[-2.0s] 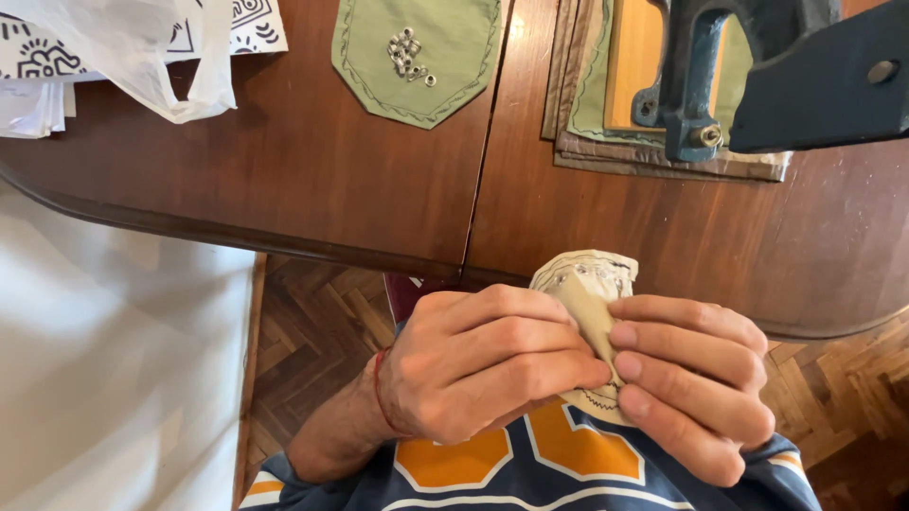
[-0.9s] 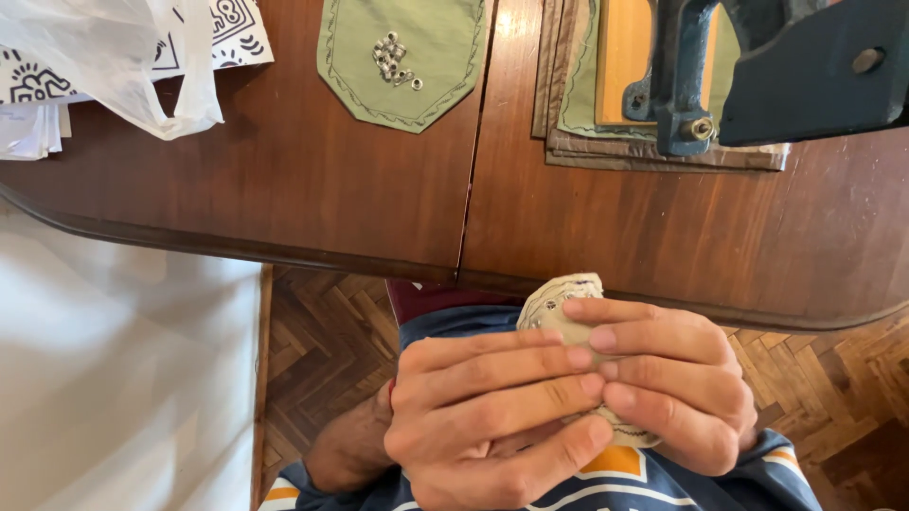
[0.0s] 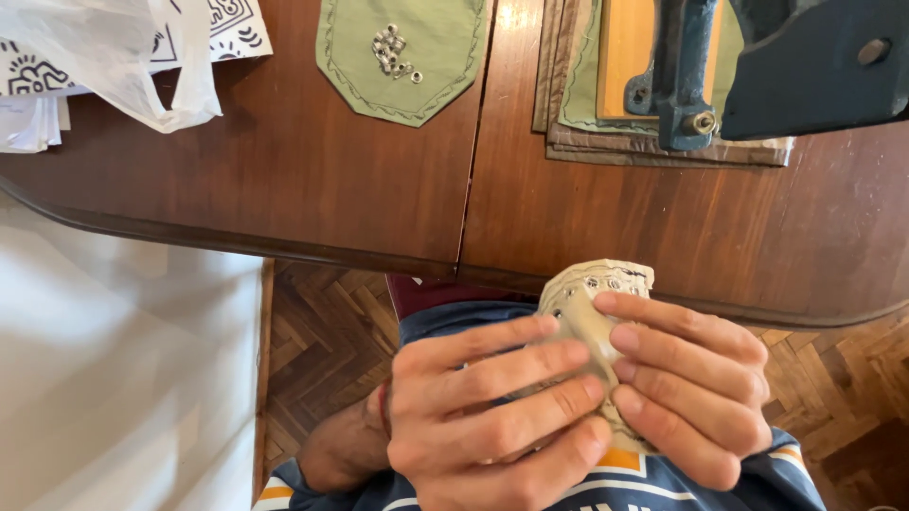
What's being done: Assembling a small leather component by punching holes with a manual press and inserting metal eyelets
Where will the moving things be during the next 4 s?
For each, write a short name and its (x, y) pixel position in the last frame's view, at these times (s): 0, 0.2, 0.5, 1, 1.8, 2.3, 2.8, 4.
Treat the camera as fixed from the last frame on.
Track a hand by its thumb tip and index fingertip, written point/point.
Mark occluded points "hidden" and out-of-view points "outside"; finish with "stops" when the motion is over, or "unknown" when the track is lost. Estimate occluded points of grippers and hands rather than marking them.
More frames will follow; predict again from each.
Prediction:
beige fabric pocket with eyelets: (594, 334) (594, 331) (587, 325) (603, 334) (594, 341) (603, 344) (621, 348) (558, 396)
left hand: (602, 421)/(603, 429) (612, 421)/(612, 437) (614, 411)/(610, 435) (604, 431)/(604, 421) (603, 393)/(606, 427) (617, 424)/(613, 442) (602, 450)/(611, 452) (548, 371)/(571, 357)
right hand: (622, 391)/(647, 391) (625, 398)/(647, 393) (629, 402)/(641, 385) (648, 415)/(656, 421) (622, 393)/(630, 373) (620, 400)/(649, 384) (639, 420)/(654, 437) (598, 314)/(587, 327)

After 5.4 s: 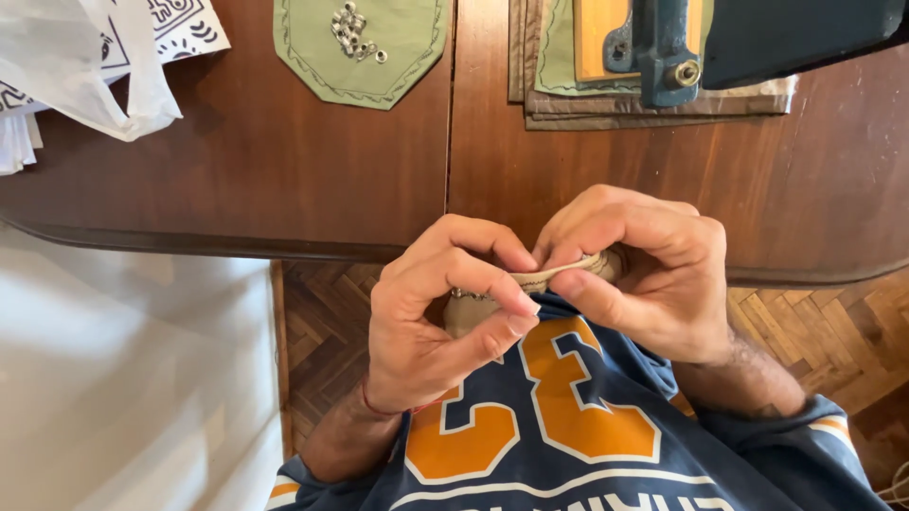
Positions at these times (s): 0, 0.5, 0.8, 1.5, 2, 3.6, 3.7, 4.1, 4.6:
beige fabric pocket with eyelets: (537, 281) (540, 281) (530, 281) (533, 330) (518, 324) (556, 306) (563, 315) (557, 323) (558, 324)
yellow-handled seam ripper: hidden hidden hidden hidden hidden hidden (768, 363) (650, 440) (635, 444)
left hand: (530, 311)/(524, 305) (531, 300)/(526, 298) (527, 303)/(510, 294) (545, 410)/(553, 438) (540, 421)/(553, 427) (546, 375)/(568, 411) (547, 386)/(575, 417) (546, 402)/(558, 441) (541, 407)/(555, 444)
right hand: (550, 280)/(552, 270) (553, 290)/(552, 279) (544, 306)/(552, 295) (585, 424)/(582, 404) (591, 411)/(569, 388) outside (778, 400)/(786, 343) (667, 454)/(658, 407) (635, 465)/(638, 416)

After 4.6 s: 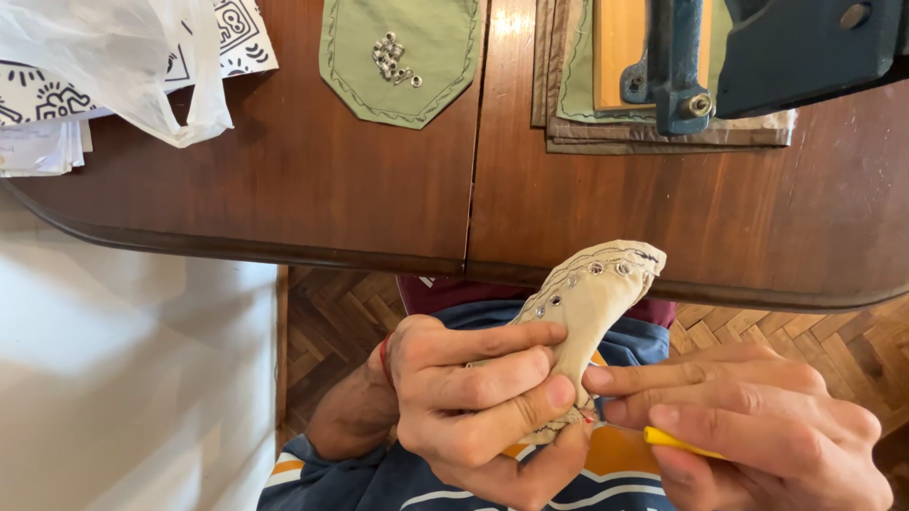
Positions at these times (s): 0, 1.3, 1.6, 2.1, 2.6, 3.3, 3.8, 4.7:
beige fabric pocket with eyelets: (585, 324) (587, 321) (584, 321) (590, 324) (598, 327) (585, 320) (588, 313) (600, 337)
yellow-handled seam ripper: (659, 436) (668, 418) (664, 418) (649, 413) (629, 400) (662, 410) (669, 411) (641, 390)
left hand: (570, 401)/(582, 437) (588, 388)/(594, 429) (577, 393)/(595, 429) (590, 399)/(590, 436) (599, 407)/(596, 439) (576, 407)/(571, 408) (590, 393)/(600, 416) (609, 434)/(621, 453)
right hand: (659, 457)/(662, 409) (668, 430)/(663, 394) (664, 428)/(659, 392) (649, 421)/(643, 380) (639, 399)/(630, 373) (681, 396)/(665, 383) (683, 409)/(662, 383) (662, 378)/(619, 380)

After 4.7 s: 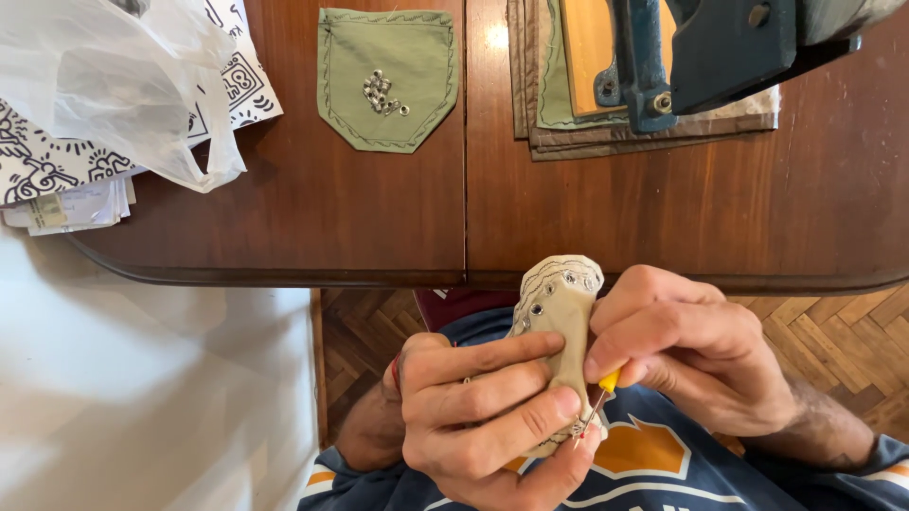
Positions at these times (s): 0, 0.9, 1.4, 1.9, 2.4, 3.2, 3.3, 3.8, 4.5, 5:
beige fabric pocket with eyelets: (567, 335) (567, 331) (567, 333) (576, 352) (576, 377) (640, 257) (629, 230) (619, 208) (597, 220) (629, 183)
yellow-handled seam ripper: (608, 383) (638, 383) (634, 385) (616, 376) (599, 376) (706, 161) stops
left hand: (580, 427)/(588, 443) (573, 406)/(579, 426) (576, 402)/(581, 428) (591, 408)/(594, 440) (583, 392)/(587, 418) (595, 249)/(609, 235) (608, 225)/(617, 209) (611, 207)/(612, 192) (583, 315)/(607, 286) (634, 255)/(657, 246)
right hand: (627, 370)/(592, 375) (663, 367)/(649, 364) (679, 387)/(636, 370) (636, 355)/(595, 363) (618, 376)/(580, 359) (706, 184)/(728, 137) (685, 330)/(687, 179) (622, 203)/(632, 198) (630, 304)/(675, 257) (658, 228)/(652, 207)

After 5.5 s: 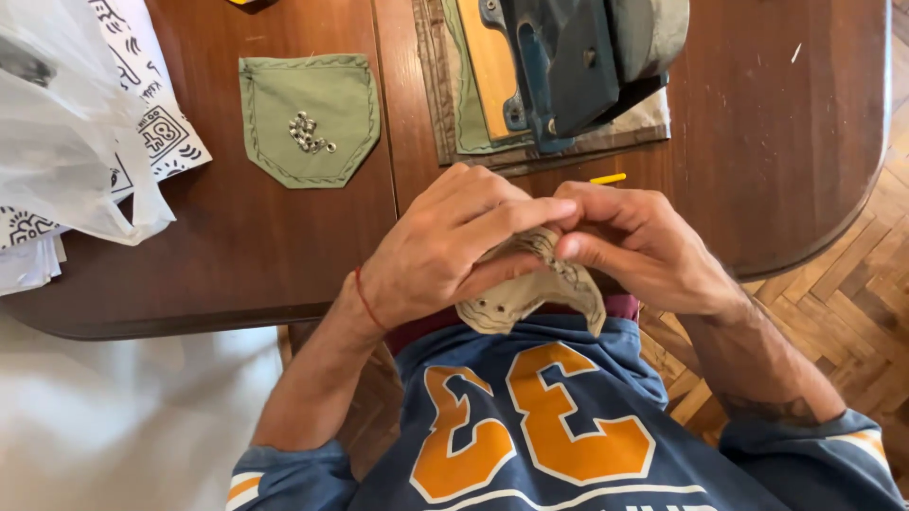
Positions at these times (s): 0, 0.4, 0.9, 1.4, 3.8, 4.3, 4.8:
beige fabric pocket with eyelets: (531, 284) (499, 289) (560, 182) (547, 177) (511, 188) stops
metal hand press lever: (650, 28) (650, 28) (650, 28) (650, 28) (774, 232) (706, 75) outside
left hand: (547, 264)/(567, 209) (550, 267)/(539, 234) (551, 133)/(548, 142) (548, 120)/(527, 121) outside outside outside/(479, 28)
right hand: (556, 246)/(550, 250) (561, 240)/(556, 239) (583, 133)/(574, 137) (574, 121)/(594, 82) (890, 426)/outside unknown

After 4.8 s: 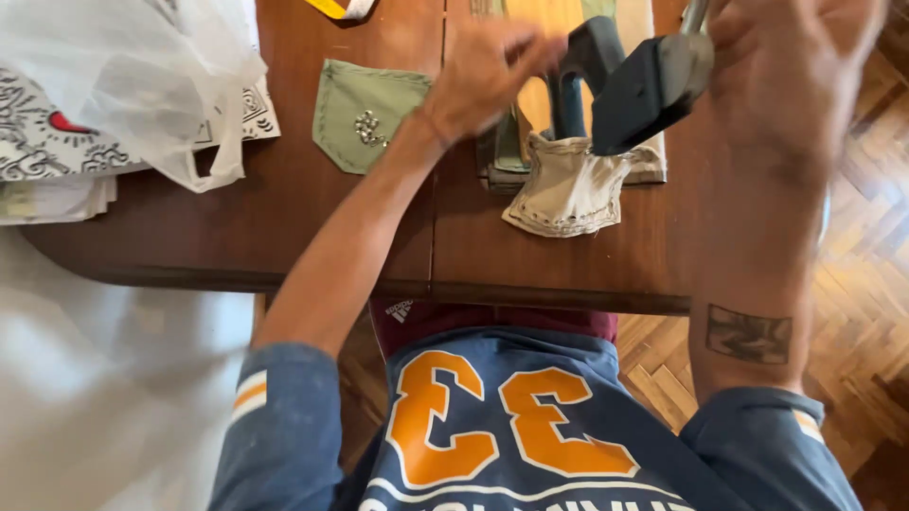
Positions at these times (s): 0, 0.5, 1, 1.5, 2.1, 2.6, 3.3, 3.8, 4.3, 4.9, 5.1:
beige fabric pocket with eyelets: (568, 187) (576, 183) (577, 185) (565, 223) (594, 255) (591, 258) (582, 225) (574, 229) (569, 230) (581, 222) (584, 218)
metal hand press lever: (696, 14) (694, 48) stops
left hand: (562, 53)/(547, 83) (564, 181)/(560, 157) (573, 175)/(566, 147) (567, 204)/(567, 192) (599, 227)/(606, 204) (585, 231)/(589, 230) (580, 242)/(579, 192) (571, 240)/(565, 197) (568, 250)/(552, 203) (569, 253)/(552, 220) (574, 253)/(556, 220)
right hand: outside/(752, 12) (407, 150)/(408, 144) (402, 127)/(407, 142) (638, 210)/(655, 214) (583, 229)/(599, 214) (576, 237)/(588, 224) (581, 242)/(607, 227) (579, 244)/(612, 224) (569, 256)/(591, 226) (573, 255)/(597, 217) (578, 243)/(600, 214)

